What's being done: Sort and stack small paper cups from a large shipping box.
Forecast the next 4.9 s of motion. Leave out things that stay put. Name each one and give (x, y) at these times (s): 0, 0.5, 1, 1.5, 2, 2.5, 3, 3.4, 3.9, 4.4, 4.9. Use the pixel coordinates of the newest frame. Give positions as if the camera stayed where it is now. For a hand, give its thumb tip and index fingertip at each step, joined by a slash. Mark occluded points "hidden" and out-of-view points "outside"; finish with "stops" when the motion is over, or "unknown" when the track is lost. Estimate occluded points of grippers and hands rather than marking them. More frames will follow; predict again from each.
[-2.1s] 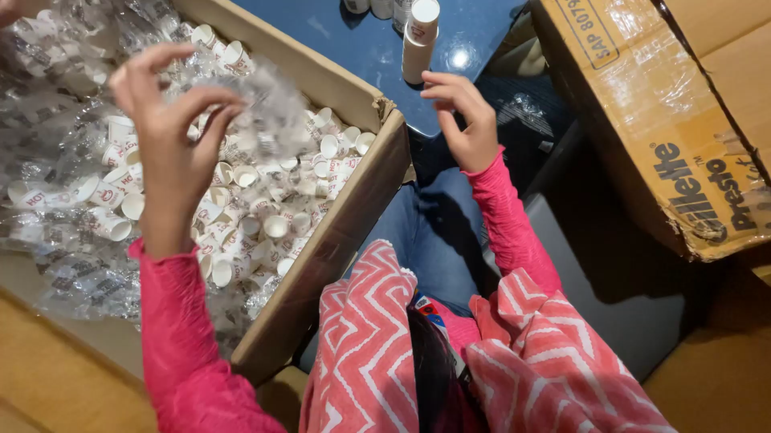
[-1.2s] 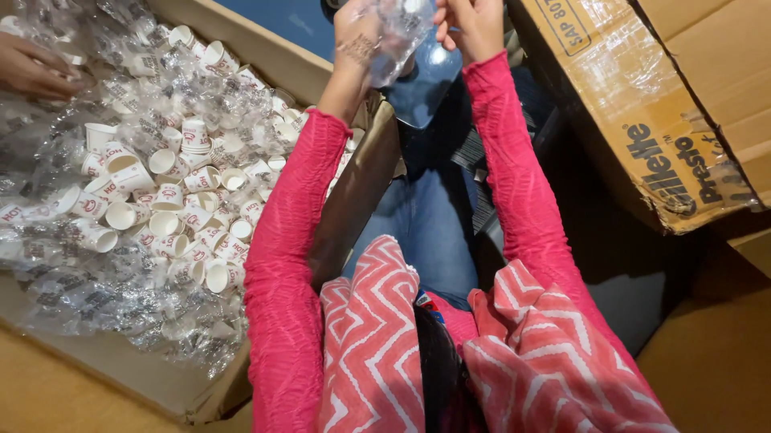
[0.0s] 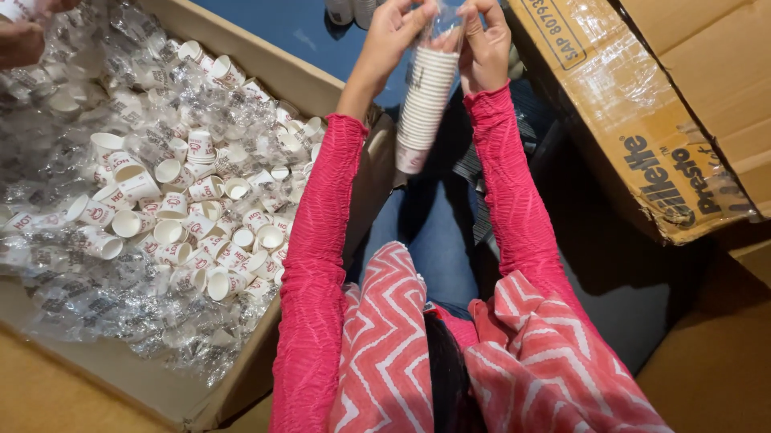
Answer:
tall stack of paper cups: (424, 108) (433, 31) (433, 73) (424, 75) (435, 68) (446, 70) (436, 60) (387, 46) (360, 13) (341, 34) (320, 58)
clear plastic sleeve: (428, 90) (433, 32) (434, 72) (425, 73) (436, 69) (444, 73) (438, 63) (388, 48) (360, 13) (342, 34) (320, 58)
left hand: (422, 3)/(426, 2) (432, 21)/outside (451, 44)/(441, 29) (437, 34)/(430, 27) (454, 60)/(447, 54) (417, 43)/(417, 34) (447, 83)/(431, 18) (384, 57)/(372, 20) (372, 29)/outside (263, 110)/(244, 84) (202, 239)/(187, 223)

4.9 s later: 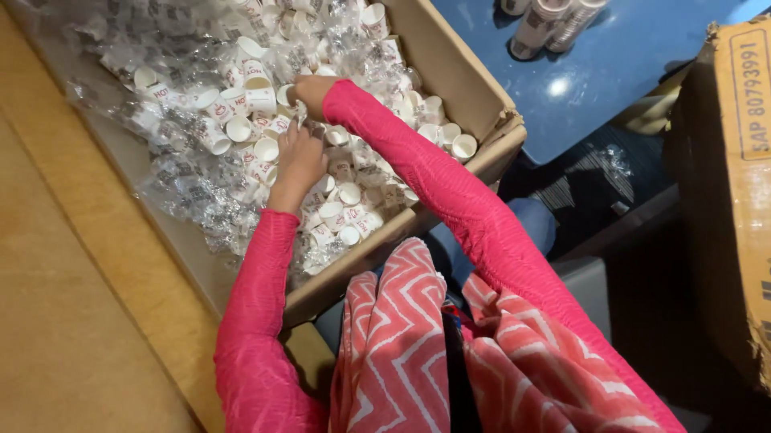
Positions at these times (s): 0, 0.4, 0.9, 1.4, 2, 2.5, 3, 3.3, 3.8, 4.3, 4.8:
white printed paper cup: hidden hidden hidden hidden hidden hidden (302, 141) (294, 123) (305, 106) hidden hidden
left hand: (322, 157)/(316, 137) (301, 184)/(299, 182) (303, 185)/(305, 165) (312, 134)/(306, 124) (338, 178)/(324, 166) (323, 174)/(313, 172) (315, 162)/(313, 164) (290, 134)/(287, 139) (301, 112)/(303, 110) (317, 142)/(311, 140) (318, 147)/(313, 149)
right hand: (315, 119)/(296, 107) (354, 146)/(346, 139) (348, 155)/(337, 146) (318, 148)/(296, 117) (334, 139)/(327, 115) (332, 139)/(326, 113) (327, 136)/(323, 108) (330, 140)/(325, 113) (317, 131)/(315, 108) (322, 128)/(321, 98) (321, 129)/(319, 98)

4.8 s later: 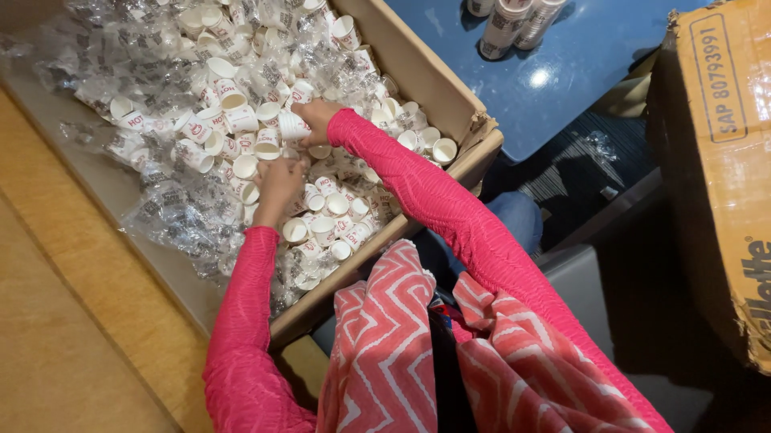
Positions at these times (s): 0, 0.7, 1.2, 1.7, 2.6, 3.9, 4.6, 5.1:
short stack of paper cups: (294, 124) (290, 132) (278, 130) (279, 134) (278, 129) (276, 120) (284, 111) (287, 111)
left hand: (302, 164)/(298, 167) (264, 143)/(252, 121) (248, 146)/(240, 132) (287, 198)/(279, 181) (290, 202)/(288, 197) (302, 205)/(301, 191) (304, 203)/(288, 213) (286, 181)/(282, 187)
right hand: (304, 147)/(299, 116) (297, 152)/(290, 122) (291, 149)/(286, 121) (293, 151)/(288, 121) (294, 146)/(285, 114) (291, 139)/(283, 107) (294, 126)/(292, 97) (303, 126)/(295, 95)

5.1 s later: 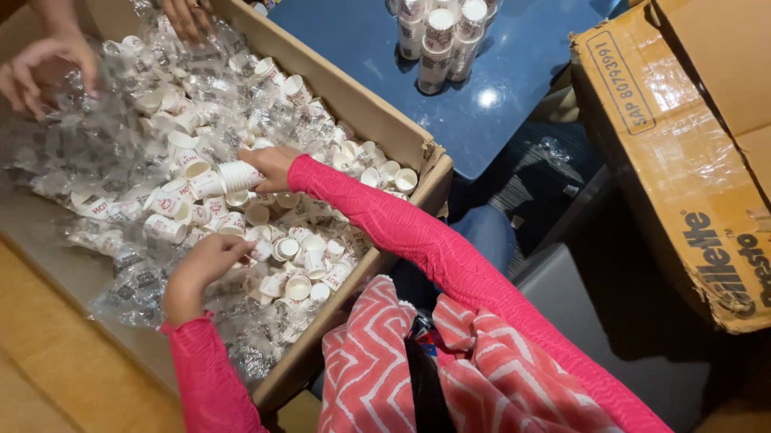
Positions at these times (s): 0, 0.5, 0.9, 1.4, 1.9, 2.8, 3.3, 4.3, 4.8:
short stack of paper cups: (241, 176) (243, 191) (244, 190) (239, 191) (231, 187) (234, 184) (230, 180) (247, 177) (254, 185)
white printed paper cup: (259, 249) (205, 195) (221, 190) (218, 193) hidden hidden hidden hidden hidden
left hand: (250, 242)/(247, 249) (188, 205)/(195, 209) (199, 198)/(206, 208) (215, 201)/(215, 212) (185, 214)/(169, 210) (224, 211)/(118, 177) (183, 193)/(76, 184) (271, 247)/(263, 234) (254, 232)/(251, 230)
right hand: (258, 187)/(247, 160) (262, 207)/(240, 182) (261, 208)/(242, 182) (257, 213)/(240, 187) (248, 210)/(232, 179) (250, 207)/(238, 176) (244, 209)/(231, 176) (256, 206)/(244, 172) (265, 202)/(251, 172)

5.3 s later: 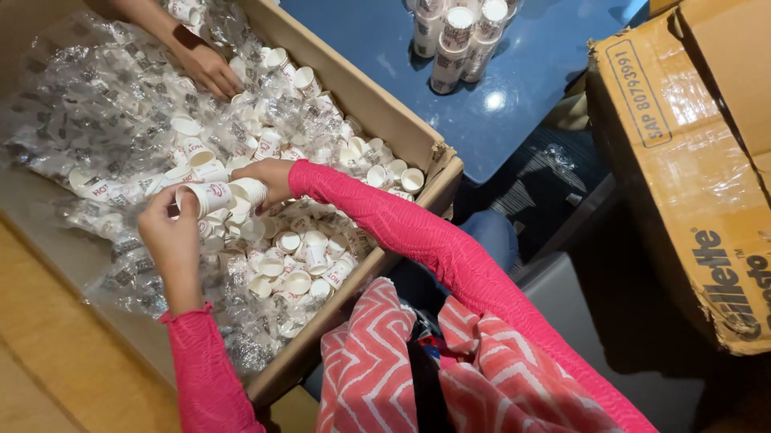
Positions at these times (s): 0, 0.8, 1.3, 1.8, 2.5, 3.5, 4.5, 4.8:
short stack of paper cups: (248, 192) (236, 196) (271, 204) (274, 214) (275, 215) (249, 185) (244, 175) (247, 176)
left hand: (187, 194)/(186, 187) (213, 198)/(167, 169) (166, 194)/(171, 175) (247, 237)/(236, 246) (267, 256)/(262, 247) (212, 199)/(196, 173) (266, 261)/(261, 265) (188, 199)/(193, 197)
right hand: (257, 217)/(235, 191) (255, 220)/(233, 189) (297, 219)/(267, 205) (306, 227)/(279, 214) (306, 224)/(276, 216) (269, 215)/(249, 189) (263, 194)/(253, 166) (267, 196)/(255, 170)

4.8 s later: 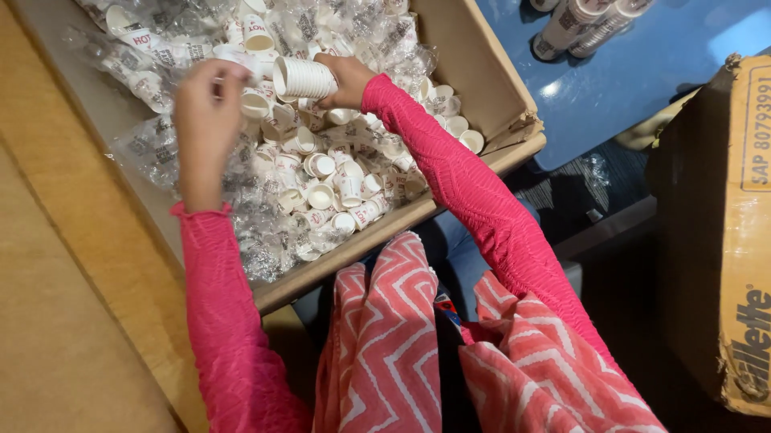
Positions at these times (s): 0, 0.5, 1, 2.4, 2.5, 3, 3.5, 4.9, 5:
short stack of paper cups: (305, 78) (312, 78) (310, 50) (310, 71) (308, 73) stops
white printed paper cup: (239, 64) (295, 77) hidden hidden hidden hidden hidden hidden hidden
left hand: (246, 81)/(251, 81) (296, 86)/(281, 74) (287, 164)/(290, 159) (273, 118)/(282, 115) (301, 168)/(313, 166) (310, 144)/(316, 148) (299, 129)/(296, 143) (303, 164)/(307, 144) (308, 177)/(316, 157)
right hand: (319, 107)/(314, 74) (317, 115)/(300, 70) (316, 89)/(315, 48) (310, 106)/(302, 56) (312, 109)/(305, 60) (315, 115)/(312, 75) stops

